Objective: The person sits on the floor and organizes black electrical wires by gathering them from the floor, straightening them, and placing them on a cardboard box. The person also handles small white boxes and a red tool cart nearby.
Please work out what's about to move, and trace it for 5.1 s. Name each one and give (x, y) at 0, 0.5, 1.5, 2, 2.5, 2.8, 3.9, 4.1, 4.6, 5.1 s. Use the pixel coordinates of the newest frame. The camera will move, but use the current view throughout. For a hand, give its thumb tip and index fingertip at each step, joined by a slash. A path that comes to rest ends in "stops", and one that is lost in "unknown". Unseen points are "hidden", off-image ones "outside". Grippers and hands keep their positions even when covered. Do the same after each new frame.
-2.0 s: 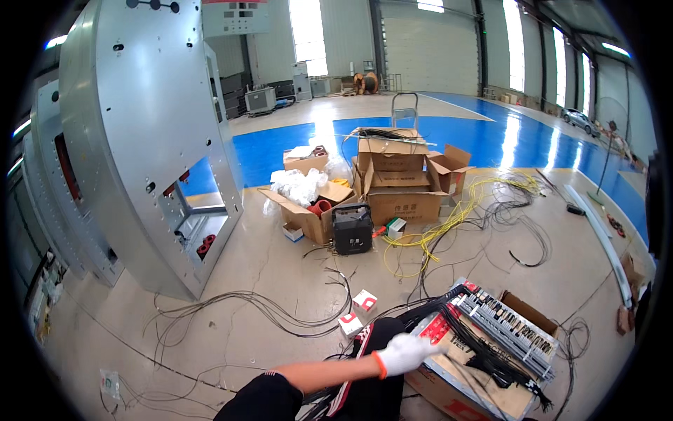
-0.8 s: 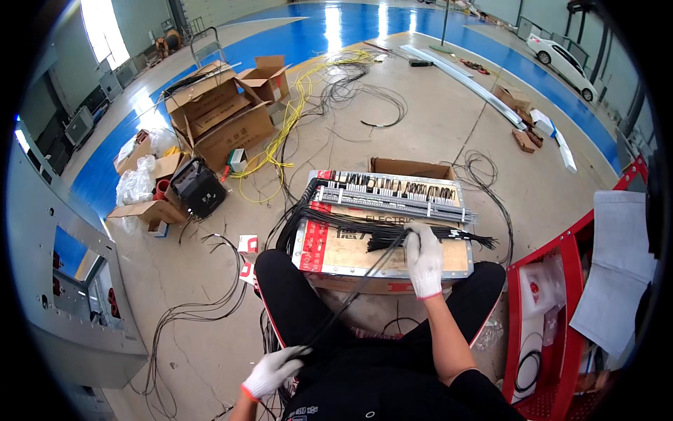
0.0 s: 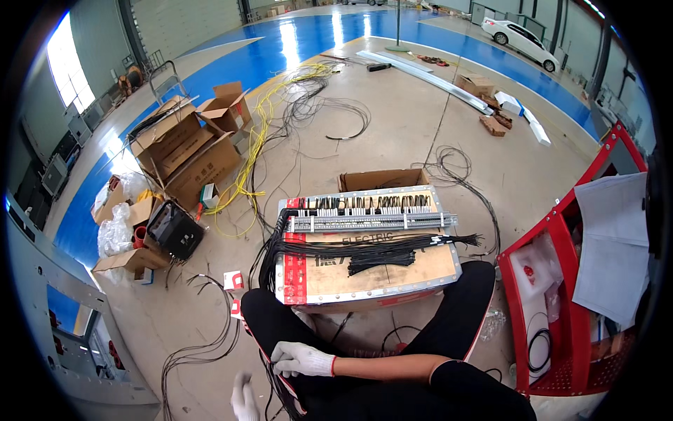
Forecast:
bundle of black cable ties: (381, 260) (381, 260) (370, 262) (374, 272) (384, 270) stops
terminal block rail with black wire harness: (355, 226) (355, 226) (353, 227) (358, 228) (355, 224) (352, 226) (370, 227) (372, 227) (371, 230) (364, 228)
long black wire pair with white sleeves: (273, 374) (301, 319) (353, 239) (374, 236) (378, 231) (375, 232) (384, 248) (381, 251) (383, 252) (386, 245)
left hand: (259, 392)/(251, 381) (217, 288)/(225, 291) (277, 253)/(272, 238) (281, 258)/(279, 243) (284, 252)/(277, 235) (282, 254)/(277, 254) (268, 245)/(259, 235) (269, 246)/(261, 238) (270, 243)/(263, 240) (279, 247)/(266, 242)
right hand: (277, 365)/(276, 363) (367, 348)/(350, 342) (378, 271)/(376, 252) (378, 280)/(377, 263) (289, 249)/(287, 235) (292, 248)/(296, 237) (280, 242)/(283, 242) (277, 243)/(280, 243) (281, 245)/(282, 245) (296, 248)/(292, 247)

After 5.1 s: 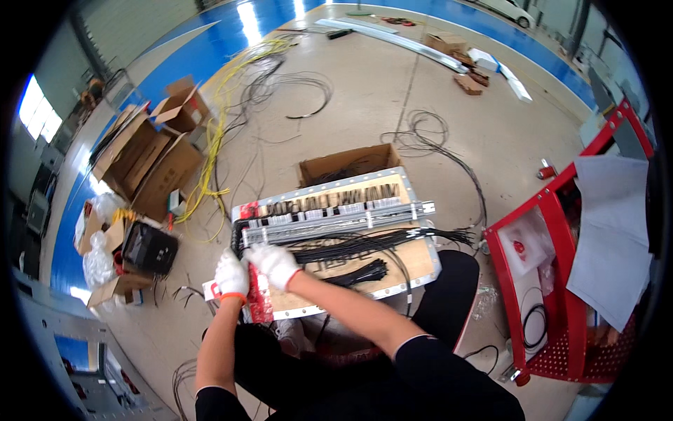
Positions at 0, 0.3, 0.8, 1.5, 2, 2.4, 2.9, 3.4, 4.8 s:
terminal block rail with black wire harness: (328, 228) (331, 230) (326, 239) (311, 230) (308, 236) (330, 242) (322, 242) (305, 233) (326, 221)
long black wire pair with white sleeves: (357, 240) (355, 251) (360, 256) (326, 247) hidden hidden hidden hidden hidden
long black wire pair with white sleeves: hidden hidden hidden (218, 208) (218, 208) (237, 228) (238, 234) (194, 242) (261, 359)
left hand: (244, 258)/(230, 255) (249, 254)/(237, 250) (246, 270)/(234, 239) (277, 267)/(254, 238) (229, 244)/(226, 230) (252, 256)/(248, 260) (253, 255)/(247, 257) (188, 254)/(187, 235) (287, 401)/(278, 382)
right hand: (258, 261)/(255, 259) (358, 244)/(352, 237) (454, 261)/(455, 261) (334, 251)/(311, 216) (308, 261)/(283, 227) (312, 269)/(310, 232) (309, 270)/(288, 226) (305, 262)/(284, 228) (249, 343)/(245, 350)

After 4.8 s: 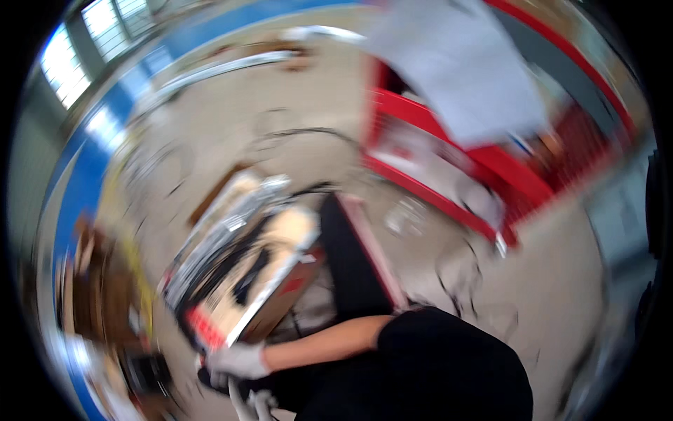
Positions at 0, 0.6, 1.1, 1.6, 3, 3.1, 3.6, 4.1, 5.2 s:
long black wire pair with white sleeves: (226, 374) (199, 343) (184, 324) (224, 369) (219, 370) (226, 365) (224, 371) (248, 305) (246, 327)
left hand: (258, 394)/(243, 383) (273, 329)/(280, 330) outside (258, 413)/(253, 404) (274, 400)/(284, 397) (286, 407)/(297, 404) (266, 406)/(278, 398) (294, 411)/(299, 407) (270, 364)/(277, 359)
right hand: (211, 366)/(213, 374) (154, 303)/(151, 311) (176, 315)/(174, 329) (240, 396)/(243, 396) (236, 390)/(234, 394) (242, 383)/(237, 387) (243, 401)/(241, 399) (163, 133)/(154, 142) (250, 343)/(254, 358)

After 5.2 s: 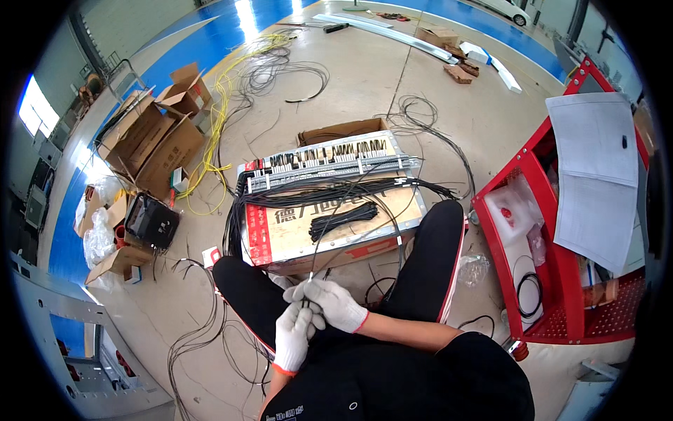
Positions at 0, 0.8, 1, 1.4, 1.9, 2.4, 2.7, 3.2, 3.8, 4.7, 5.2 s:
long black wire pair with white sleeves: (313, 265) (322, 257) (373, 253) (301, 261) (271, 296) (296, 252) (303, 255) (292, 261) (293, 265) (316, 282) (322, 287)
left hand: (308, 311)/(317, 310) (245, 378)/(245, 372) (268, 373)/(270, 370) (220, 392)/(224, 393) (285, 322)/(290, 321) (285, 380)/(285, 372) (272, 398)/(267, 393) (255, 403)/(251, 397) (296, 287)/(310, 295) (311, 310)/(325, 311) (313, 311)/(322, 312)
right hand: (311, 282)/(298, 296) (381, 161)/(368, 160) (462, 126)/(451, 122) (370, 137)/(357, 147) (269, 309)/(266, 321) (311, 160)/(299, 176) (330, 160)/(315, 179) (290, 240)/(279, 245) (292, 281)/(280, 286) (320, 248)/(312, 251) (322, 262)/(317, 262)

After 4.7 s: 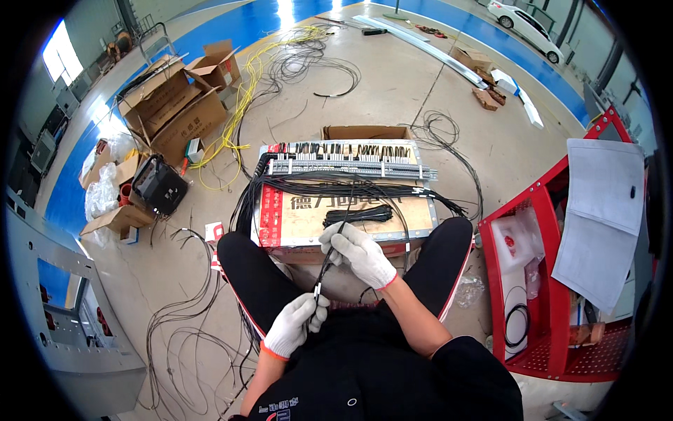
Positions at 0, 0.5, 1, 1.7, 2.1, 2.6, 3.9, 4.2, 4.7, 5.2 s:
long black wire pair with white sleeves: (323, 272) (327, 278) (344, 268) (325, 266) (320, 272) (325, 275) (287, 264) (292, 265) (302, 267) (300, 275)
left hand: (313, 298)/(326, 302) (314, 300)/(322, 303) (319, 308)/(327, 307) (320, 281)/(330, 288) (321, 284)/(330, 294) (320, 294)/(329, 301) (291, 279)/(303, 285) (294, 274)/(304, 278) (302, 276)/(301, 268) (302, 283)/(299, 276)
right hand: (335, 238)/(325, 240) (332, 253)/(327, 252) (369, 215)/(364, 222) (330, 247)/(329, 258) (320, 264)/(320, 273) (330, 253)/(322, 257) (309, 220)/(310, 218) (321, 240)/(318, 242) (313, 285)/(309, 280) (302, 279)/(301, 273)

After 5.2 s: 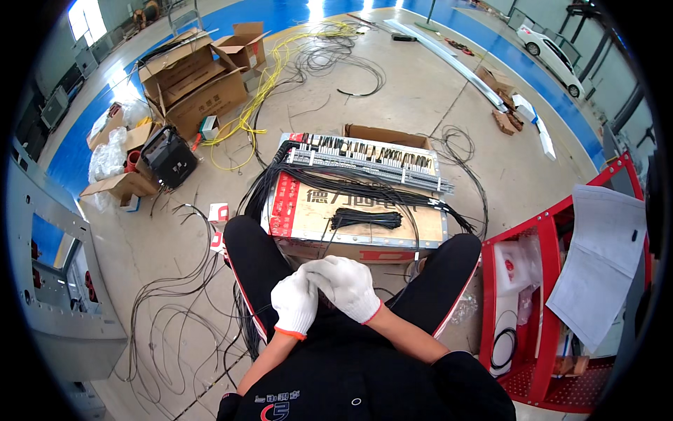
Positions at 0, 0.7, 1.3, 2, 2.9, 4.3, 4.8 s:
long black wire pair with white sleeves: (311, 269) (326, 276) (336, 280) (340, 264) (345, 286) stops
left hand: (310, 278)/(308, 270) (320, 286)/(313, 293) (335, 285)/(335, 281) (334, 275)/(340, 280) (334, 299)/(340, 313) (335, 301)/(338, 307) (338, 303)/(342, 292)
right hand: (315, 274)/(314, 268) (318, 274)/(317, 277) (331, 278)/(332, 275) (357, 252)/(353, 250) (376, 250)/(359, 247) (368, 248)/(365, 249) (373, 246)/(369, 246)

